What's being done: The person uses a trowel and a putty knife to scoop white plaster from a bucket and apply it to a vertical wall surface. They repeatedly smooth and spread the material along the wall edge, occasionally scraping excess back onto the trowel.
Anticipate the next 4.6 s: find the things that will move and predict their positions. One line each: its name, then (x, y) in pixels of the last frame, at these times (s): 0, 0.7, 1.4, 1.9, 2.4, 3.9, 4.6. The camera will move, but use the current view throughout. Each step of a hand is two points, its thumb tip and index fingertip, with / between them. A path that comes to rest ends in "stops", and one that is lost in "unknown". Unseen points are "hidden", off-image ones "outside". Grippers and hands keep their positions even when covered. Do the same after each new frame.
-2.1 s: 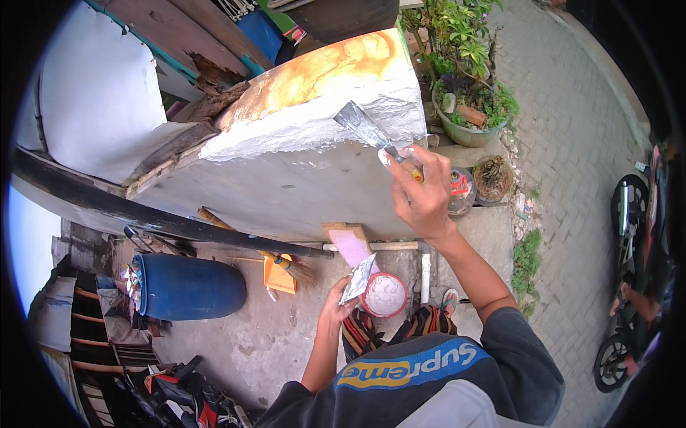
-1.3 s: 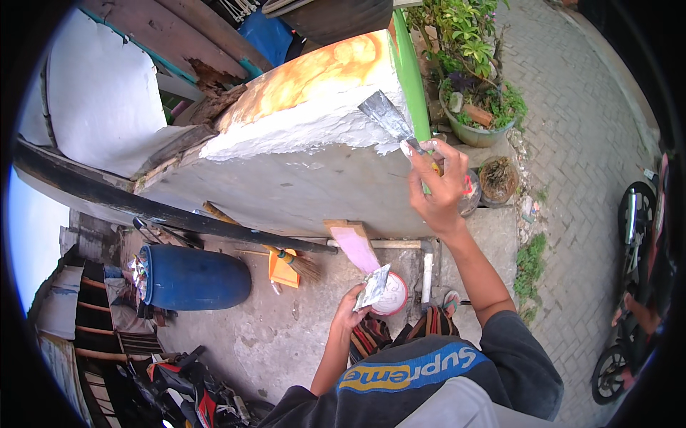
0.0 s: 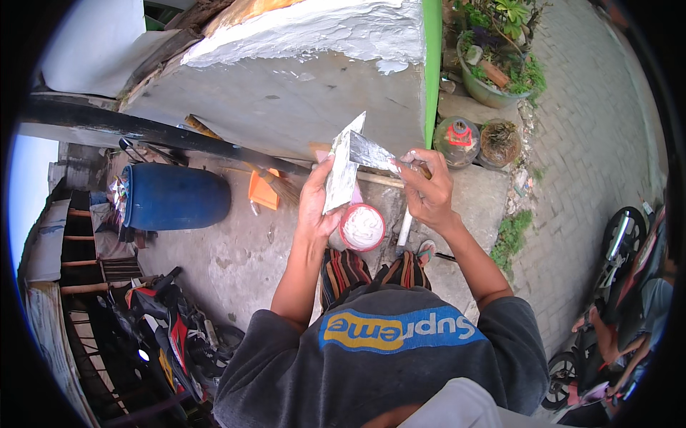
putty knife with wooden handle: (386, 160) (413, 139) (399, 33) (437, 29) (461, 33) (413, 11) (467, 67)
flat rectangular plastering trowel: (343, 166) (298, 169) (319, 179) (327, 176) (337, 171) (366, 173) (364, 165)
left hand: (329, 155)/(342, 157) (287, 162)/(297, 170) (308, 171)/(319, 171) (316, 169)/(325, 169) (325, 163)/(333, 168) (354, 160)/(363, 165) (350, 154)/(360, 157)
right hand: (406, 177)/(393, 163) (433, 162)/(428, 146) (435, 59)/(428, 40) (476, 49)/(474, 30) (496, 49)/(490, 28) (426, 2)/outside (475, 77)/(454, 74)

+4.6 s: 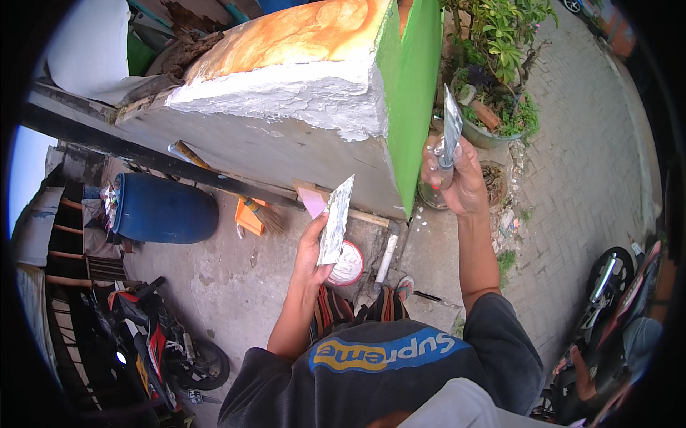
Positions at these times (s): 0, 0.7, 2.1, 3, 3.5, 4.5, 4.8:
putty knife with wooden handle: (450, 137) (363, 239) (425, 165) (387, 166) (380, 152) (392, 155) (422, 148)
flat rectangular plastering trowel: (337, 221) (322, 234) (244, 239) (259, 206) (269, 208) (274, 212) (275, 211)
left hand: (324, 209)/(334, 214) (309, 227)/(323, 227) (235, 235)/(243, 236) (250, 191)/(258, 202) (264, 194)/(271, 203) (268, 197)/(275, 209) (269, 196)/(276, 208)
right hand: (457, 149)/(435, 143) (376, 252)/(376, 242) (418, 182)/(429, 146) (378, 181)/(390, 150) (370, 173)/(386, 135) (392, 185)/(394, 137) (420, 180)/(427, 124)

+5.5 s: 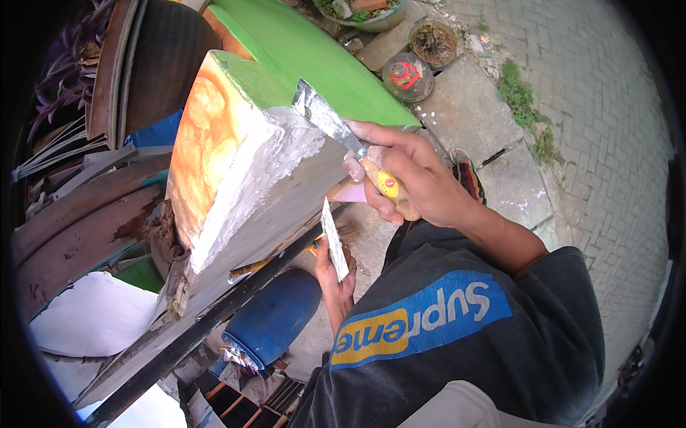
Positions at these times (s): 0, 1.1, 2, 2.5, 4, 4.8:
putty knife with wooden handle: (353, 143) (349, 148) (351, 128) (373, 142) (405, 130) (357, 143)
flat rectangular plastering trowel: (334, 241) (334, 241) (335, 239) (335, 236) (379, 224) (378, 236)
left hand: (324, 236)/(334, 234) (322, 237)/(334, 239) (324, 235)/(336, 238) (324, 232)/(337, 229) (367, 218)/(379, 222) (369, 230)/(378, 233)
right hand: (377, 154)/(343, 123) (379, 155)/(337, 135) (381, 136)/(338, 110) (399, 163)/(380, 143) (429, 152)/(408, 131) (377, 167)/(362, 143)

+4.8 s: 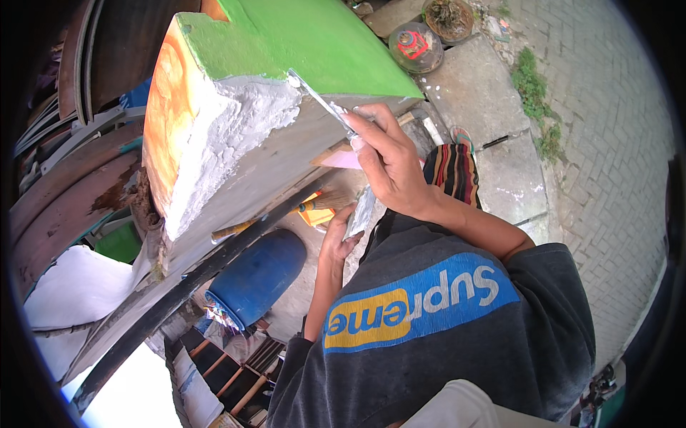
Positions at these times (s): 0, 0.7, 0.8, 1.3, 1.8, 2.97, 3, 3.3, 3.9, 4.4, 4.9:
putty knife with wooden handle: (338, 116) (327, 120) (330, 121) (383, 125) (350, 65) (356, 88) (353, 91) (350, 92) (412, 87) (360, 63) (339, 62)
flat rectangular plastering trowel: (361, 212) (362, 212) (361, 212) (351, 200) (357, 205) (364, 206) (364, 206) (363, 205) (357, 203) (359, 171) (370, 147)
left hand: (352, 204)/(361, 208) (353, 199)/(361, 204) (353, 198)/(362, 204) (336, 194)/(348, 193) (341, 199)/(351, 195) (348, 199)/(358, 196) (348, 199)/(358, 197) (348, 198)/(358, 195) (334, 192)/(343, 181) (340, 183)/(338, 163) (358, 170)/(353, 153)
right hand: (359, 145)/(344, 116) (352, 152)/(339, 122) (355, 152)/(341, 124) (408, 158)/(392, 135) (383, 66)/(360, 52) (396, 107)/(373, 91) (391, 107)/(369, 91) (391, 107)/(367, 91) (428, 131)/(418, 108) (390, 54)/(369, 44) (367, 47)/(345, 45)

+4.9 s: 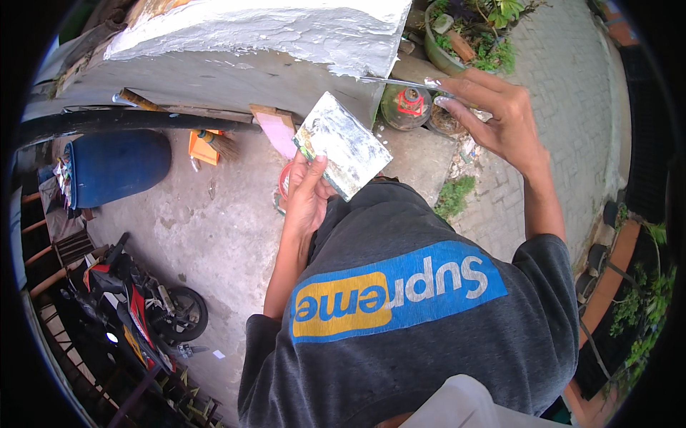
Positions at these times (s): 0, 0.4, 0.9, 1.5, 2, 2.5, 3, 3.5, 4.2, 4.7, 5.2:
putty knife with wooden handle: (423, 86) (422, 85) (439, 65) (433, 68) (467, 30) (449, 46) (445, 63) (468, 39) (477, 11) (460, 36) (472, 15)
left hand: (318, 155)/(321, 137) (326, 152)/(327, 135) (332, 156)/(333, 137) (333, 157)/(332, 134) (331, 154)/(331, 135) (330, 154)/(332, 136) (329, 154)/(330, 137) (328, 152)/(328, 133) (329, 150)/(329, 136) stops
right hand: (449, 102)/(444, 86) (450, 108)/(444, 87) (471, 91)/(466, 65) (461, 87)/(455, 67) (496, 63)/(493, 34) (478, 67)/(473, 43) (474, 79)/(468, 59) (497, 56)/(487, 33) (498, 33)/(489, 13) (486, 49)/(476, 28) (502, 32)/(487, 5)

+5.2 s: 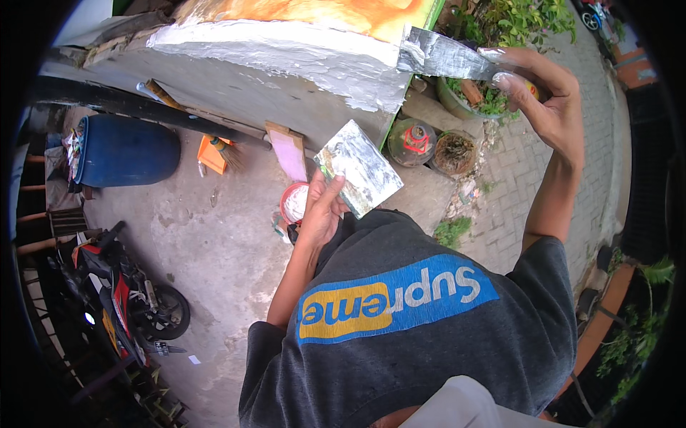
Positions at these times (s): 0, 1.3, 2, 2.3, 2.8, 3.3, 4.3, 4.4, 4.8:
putty knife with wooden handle: (477, 66) (334, 171) (336, 164) (369, 184) (349, 222) (372, 185) (452, 125) (451, 123) (471, 115)
flat rectangular plastering trowel: (358, 168) (307, 200) (290, 196) (283, 226) (285, 242) (303, 222) (361, 217) stops
left hand: (341, 171)/(342, 158) (291, 185)/(303, 198) (273, 198)/(292, 184) (262, 210)/(282, 193) (274, 229)/(290, 220) (293, 207)/(307, 209) (345, 202)/(356, 201) stops
right hand: (500, 83)/(491, 57) (358, 182)/(347, 169) (350, 184)/(345, 168) (387, 188)/(377, 174) (361, 212)/(353, 207) (394, 204)/(378, 186) (472, 142)/(464, 134) (474, 140)/(466, 133) (489, 137)/(477, 130)

